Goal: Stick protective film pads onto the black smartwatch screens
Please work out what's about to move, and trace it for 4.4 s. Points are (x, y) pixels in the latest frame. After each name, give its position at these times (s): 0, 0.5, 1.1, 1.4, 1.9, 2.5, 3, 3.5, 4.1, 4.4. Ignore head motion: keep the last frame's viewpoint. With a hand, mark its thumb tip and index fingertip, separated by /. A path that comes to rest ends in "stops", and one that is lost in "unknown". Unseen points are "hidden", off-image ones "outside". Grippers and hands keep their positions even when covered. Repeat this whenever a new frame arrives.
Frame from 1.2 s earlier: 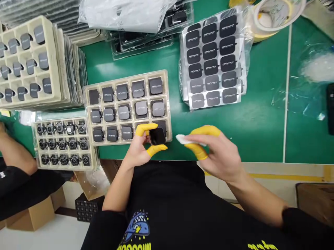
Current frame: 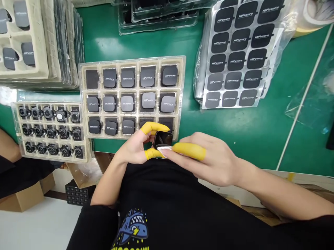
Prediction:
small white wiping cloth: (164, 149) (167, 132) (164, 133) (161, 146) (155, 146) (170, 149) (167, 135) (162, 151) (159, 132) (184, 127)
left hand: (168, 159)/(167, 131) (171, 156)/(165, 129) (169, 154)/(165, 129) (169, 158)/(168, 132) (167, 162)/(171, 137) (165, 165)/(166, 131) (162, 159)/(163, 129) (161, 161)/(164, 128) (164, 157)/(164, 128) (166, 156)/(163, 126)
right hand: (181, 155)/(164, 154) (180, 140)/(164, 137) (177, 139)/(160, 138) (172, 148)/(160, 149) (165, 151)/(156, 151) (184, 157)/(171, 156) (184, 137)/(165, 135) (178, 155)/(160, 153) (175, 137)/(159, 131) (205, 132)/(177, 128)

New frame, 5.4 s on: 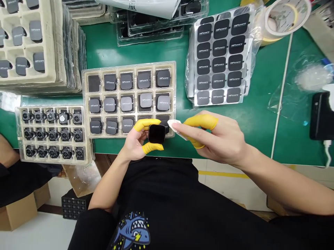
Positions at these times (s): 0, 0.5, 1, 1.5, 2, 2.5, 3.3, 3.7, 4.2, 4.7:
black smartwatch body: (157, 134) (158, 135) (160, 137) (156, 135) (159, 135) (156, 136) (161, 156) (156, 163) (149, 164) (148, 166)
small white wiping cloth: (174, 125) (170, 132) (161, 144) (174, 122) (154, 136) (162, 139) (247, 111) (246, 110) stops
left hand: (162, 154)/(158, 123) (163, 156)/(160, 125) (163, 158)/(164, 129) (161, 155)/(159, 125) (162, 157)/(161, 129) (163, 153)/(160, 126) (165, 172)/(161, 146) (157, 176)/(153, 152) (148, 180)/(146, 152) (147, 181)/(147, 156)
right hand: (188, 129)/(165, 125) (184, 133)/(164, 133) (175, 150)/(159, 146) (190, 129)/(172, 126) (166, 144)/(153, 142) (180, 143)/(160, 142) (264, 118)/(265, 103) (227, 91)/(243, 85) (226, 92)/(235, 85) (211, 93)/(204, 88)

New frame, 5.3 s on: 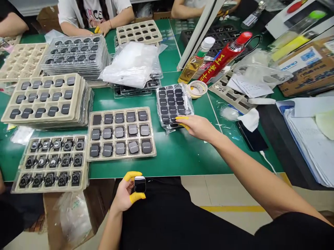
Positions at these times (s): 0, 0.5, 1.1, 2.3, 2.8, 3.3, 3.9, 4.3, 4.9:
black smartwatch body: (140, 185) (135, 182) (145, 184) (164, 222) outside (126, 196) (119, 224) (130, 213) (128, 218)
sheet of black film pads: (172, 106) (173, 108) (183, 134) hidden outside (144, 176) (144, 182) (154, 200) (146, 186)
black protective film pad: hidden hidden hidden hidden (188, 249) (160, 177) (157, 176) (155, 174) (155, 172)
left hand: (142, 196)/(139, 176) (140, 191)/(135, 174) (148, 198)/(149, 177) outside/(167, 209) outside (136, 214)/(127, 185) (126, 248)/(126, 210) (141, 233)/(139, 202) (137, 236)/(133, 205)
right hand: (182, 123)/(173, 121) (182, 127)/(178, 125) (201, 147)/(188, 140) unknown

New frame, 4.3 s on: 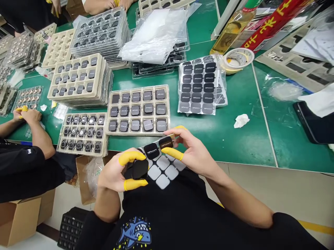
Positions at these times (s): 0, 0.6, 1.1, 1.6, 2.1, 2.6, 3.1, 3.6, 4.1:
black smartwatch body: (139, 169) (137, 172) (138, 165) (138, 162) (132, 154) (139, 152) stops
sheet of black film pads: (162, 161) (155, 150) (153, 148) (153, 151) (149, 153) (153, 152) (152, 156) (155, 145) (155, 146)
black protective film pad: (166, 142) (167, 142) (166, 142) (163, 141) (168, 157) (131, 153) stops
left hand: (148, 186)/(148, 161) (144, 187)/(142, 162) (145, 181)/(142, 157) (145, 178)/(140, 154) (139, 163)/(133, 145) (146, 166)/(140, 142) (146, 167)/(139, 142) (145, 167)/(137, 142) (144, 166)/(136, 142)
right hand: (162, 148)/(163, 135) (159, 148)/(163, 140) (167, 143)/(161, 137) (172, 142)/(163, 143) (173, 153)/(173, 156) (132, 156)/(143, 153) (133, 151)/(138, 153) (134, 151)/(137, 154) (133, 150)/(135, 154)

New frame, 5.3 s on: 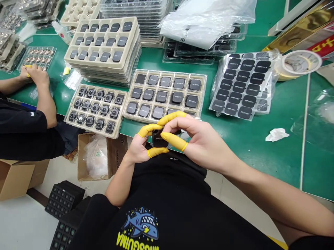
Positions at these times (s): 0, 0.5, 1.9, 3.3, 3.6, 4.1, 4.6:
black smartwatch body: (160, 138) (160, 138) (153, 146) (141, 81) (141, 81) (141, 81) (141, 75)
sheet of black film pads: (183, 137) (182, 137) hidden (139, 140) (137, 139) (139, 140) (134, 144)
black protective film pad: (160, 138) (160, 138) (153, 145) (141, 81) (141, 81) (141, 81) (141, 75)
left hand: (164, 155)/(159, 128) (165, 156)/(159, 127) (154, 158)/(149, 131) (123, 144)/(126, 134) (115, 140)/(123, 131) (118, 141)/(125, 133) (117, 149)/(123, 137)
right hand: (162, 134)/(166, 139) (162, 133)/(165, 138) (147, 146)/(156, 145) (147, 74)/(150, 72) (169, 104)/(170, 104) (163, 107)/(166, 110) (175, 102)/(170, 107)

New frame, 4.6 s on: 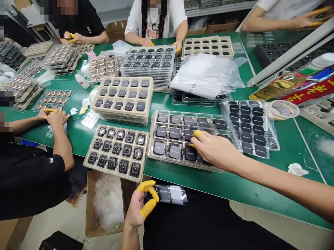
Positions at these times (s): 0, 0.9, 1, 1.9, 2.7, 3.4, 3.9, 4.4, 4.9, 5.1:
black smartwatch body: (162, 118) (109, 85) (109, 86) (106, 76) (106, 76) (106, 76) (106, 76) (106, 76) (106, 76) hidden
sheet of black film pads: (171, 194) (160, 214) (162, 212) (166, 192) (209, 168) (209, 185) (219, 190) (231, 197) (233, 192) (217, 194)
black protective film pad: (162, 118) (109, 85) (109, 86) (106, 76) (106, 76) (106, 76) (106, 76) (106, 76) (106, 76) hidden
clear plastic tray of smartwatches: (192, 137) (125, 98) (125, 98) (119, 87) stops
black smartwatch body: hidden (210, 160) (210, 160) (210, 160) (210, 160) (212, 160) (202, 167) (206, 170) (204, 172) (191, 173)
left hand: (153, 201)/(154, 183) (142, 229)/(142, 206) (144, 226)/(145, 203) (148, 197)/(146, 183) (200, 164)/(205, 155) (205, 174)/(207, 163) (205, 175)/(204, 180) (213, 181)/(206, 161) (217, 184)/(201, 167) (203, 183)/(188, 165)
right hand: (201, 144)/(196, 148) (120, 103)/(121, 99) (121, 103)/(122, 99) (150, 122)/(149, 121) (258, 157)/(255, 149) (215, 164)/(212, 157) (208, 169)/(204, 162) (214, 164)/(212, 165) (262, 162)/(259, 167) (312, 144)/(326, 149)

